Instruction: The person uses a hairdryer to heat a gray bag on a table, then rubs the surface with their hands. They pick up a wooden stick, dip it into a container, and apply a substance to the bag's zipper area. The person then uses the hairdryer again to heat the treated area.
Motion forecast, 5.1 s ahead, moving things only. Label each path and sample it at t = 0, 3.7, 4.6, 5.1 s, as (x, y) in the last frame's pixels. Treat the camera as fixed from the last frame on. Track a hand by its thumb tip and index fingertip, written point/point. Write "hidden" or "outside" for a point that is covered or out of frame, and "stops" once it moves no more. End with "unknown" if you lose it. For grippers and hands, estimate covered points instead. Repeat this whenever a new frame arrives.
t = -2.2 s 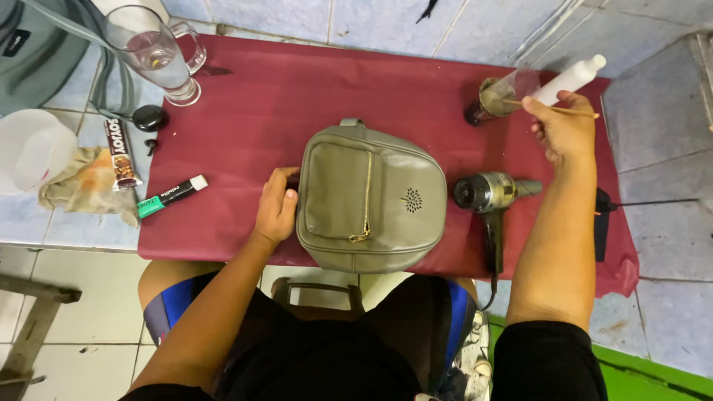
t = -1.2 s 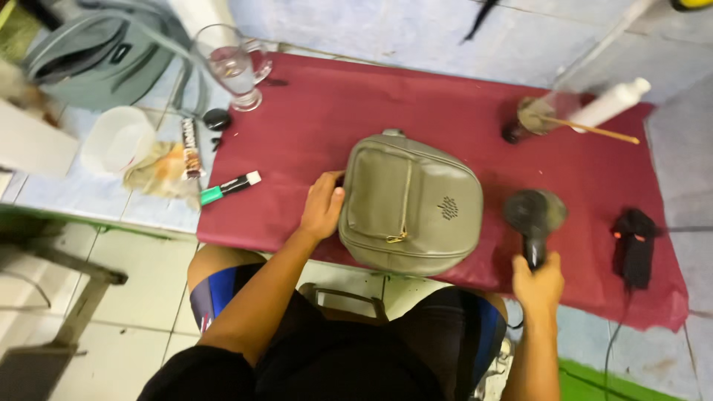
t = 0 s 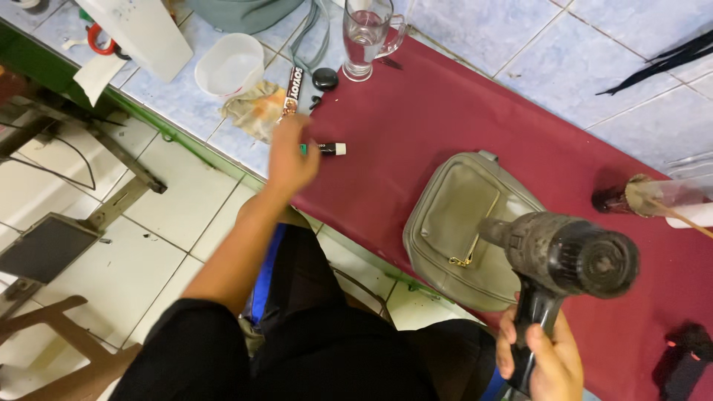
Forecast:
black and metallic hairdryer: (554, 256) (546, 295) (542, 250) (557, 265)
left hand: (309, 142)/(312, 123) outside (375, 152)/(375, 124) (426, 214)/(437, 190)
right hand: (536, 333)/(518, 295) (543, 372)/(513, 335) (534, 320)/(515, 297) (548, 338)/(524, 316)

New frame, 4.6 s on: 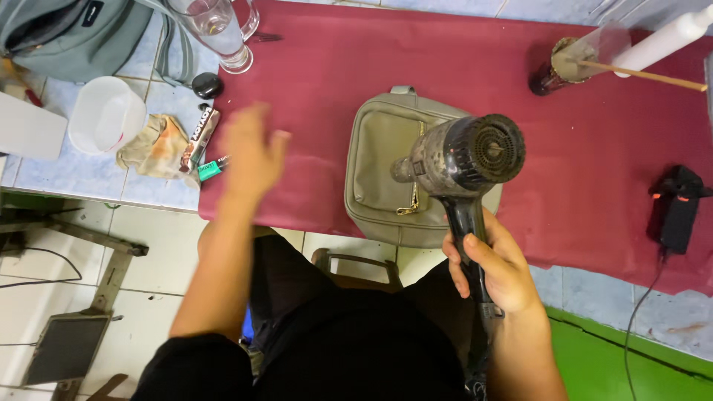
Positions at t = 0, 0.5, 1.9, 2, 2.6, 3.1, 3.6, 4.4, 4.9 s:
black and metallic hairdryer: (457, 163) (474, 171) (529, 210) (533, 201) (533, 142) (528, 94) (493, 74) (444, 73) (442, 97)
left hand: (280, 134)/(262, 106) (344, 175)/(350, 146) (350, 172)/(354, 144) (350, 172)/(356, 143) (347, 173)/(352, 144) (345, 172)/(352, 145) stops
right hand: (466, 237)/(447, 221) (483, 249)/(463, 234) (539, 281)/(504, 258) (538, 273)/(506, 250) (536, 204)/(503, 193) (534, 151)/(499, 150) (497, 132)/(477, 138) (456, 137)/(436, 141) (458, 167)/(433, 164)

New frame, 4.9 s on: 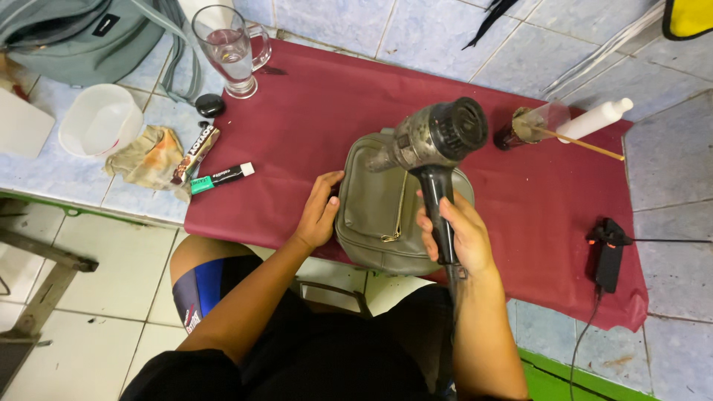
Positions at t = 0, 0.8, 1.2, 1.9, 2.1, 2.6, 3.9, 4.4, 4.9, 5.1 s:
black and metallic hairdryer: (432, 141) (431, 140) (426, 174) (434, 232) (444, 239) (443, 244) (404, 108) (427, 109) (433, 119) (433, 118)
left hand: (334, 196)/(343, 176) (329, 196)/(339, 173) (327, 196)/(339, 174) (322, 203)/(329, 170) (320, 202)/(328, 169) (318, 201)/(328, 169) (327, 203)/(332, 166) stops
right hand: (443, 200)/(420, 196) (441, 201)/(419, 194) (445, 237)/(420, 228) (454, 298)/(427, 278) (462, 306)/(435, 285) (460, 311)/(435, 290) (421, 163)/(406, 162) (439, 164)/(423, 166) (445, 174)/(426, 175) (444, 175)/(426, 175)

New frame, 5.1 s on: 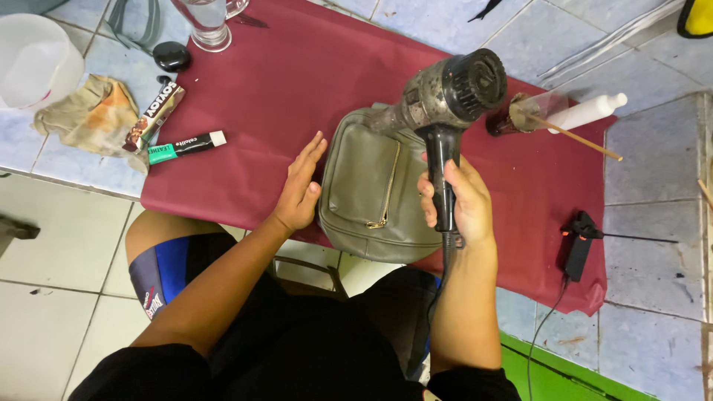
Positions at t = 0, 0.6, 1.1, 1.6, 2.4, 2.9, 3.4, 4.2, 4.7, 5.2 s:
black and metallic hairdryer: (442, 98) (452, 108) (466, 112) (484, 126) (487, 194) (479, 223) (456, 225) (431, 102) (409, 156) (395, 210)
left hand: (315, 185)/(326, 143) (313, 187)/(326, 145) (316, 188)/(330, 146) (314, 190)/(328, 147) (315, 192)/(329, 148) (317, 193)/(330, 148) (315, 193)/(328, 147) (308, 187)/(322, 144) (293, 179)/(310, 139) (289, 180)/(308, 139)
right hand: (448, 163)/(426, 161) (451, 169)/(432, 167) (460, 170)/(439, 175) (473, 182)/(455, 184) (484, 251)/(465, 246) (482, 286)/(459, 272) (464, 288)/(438, 275) (429, 167)/(414, 168) (423, 227)/(406, 227) (414, 283)/(400, 278)

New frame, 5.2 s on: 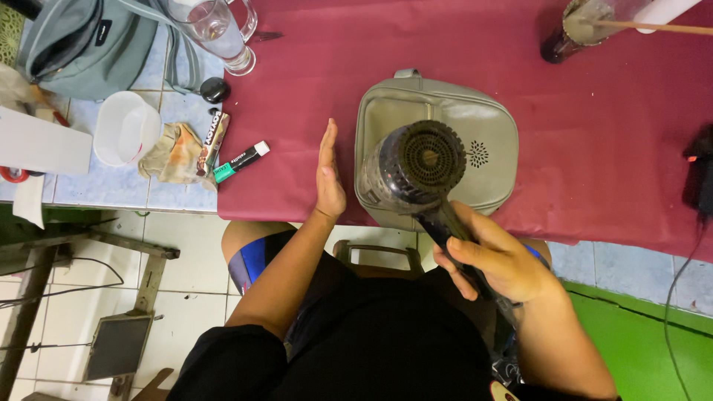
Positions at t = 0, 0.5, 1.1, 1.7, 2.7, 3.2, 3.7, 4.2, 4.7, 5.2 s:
black and metallic hairdryer: (414, 172) (484, 202) (533, 152) (543, 178) (481, 79) (466, 128) (494, 172) (671, 177) (588, 127) (588, 128)
left hand: (320, 168)/(334, 126) (326, 170)/(334, 129) (342, 174)/(350, 132) (342, 167)/(348, 127) (343, 170)/(350, 129) (335, 170)/(355, 130) (333, 168)/(354, 130) (339, 170)/(358, 131) stops
right hand: (449, 243)/(435, 241) (513, 271)/(479, 256) (549, 217)/(518, 213) (559, 240)/(527, 233) (493, 150)/(474, 159) (481, 200)/(463, 204) (495, 253)/(478, 238) (626, 224)/(619, 229) (567, 169)/(595, 179) (565, 169)/(592, 180)

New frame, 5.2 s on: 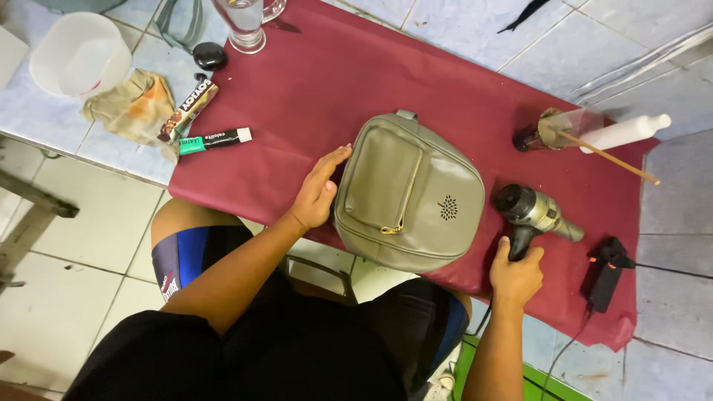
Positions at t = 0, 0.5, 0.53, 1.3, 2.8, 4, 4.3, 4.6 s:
left hand: (330, 183)/(351, 151) (350, 184)/(350, 154) (350, 184)/(351, 155) (347, 183)/(354, 157) (344, 184)/(352, 156) (332, 183)/(340, 157) (328, 182)/(335, 156) (336, 180)/(339, 152)
right hand: (506, 240)/(524, 256) (414, 186)/(435, 155) (402, 183)/(421, 149) (353, 189)/(357, 150) (363, 169)/(382, 134) (391, 236)/(406, 222) stops

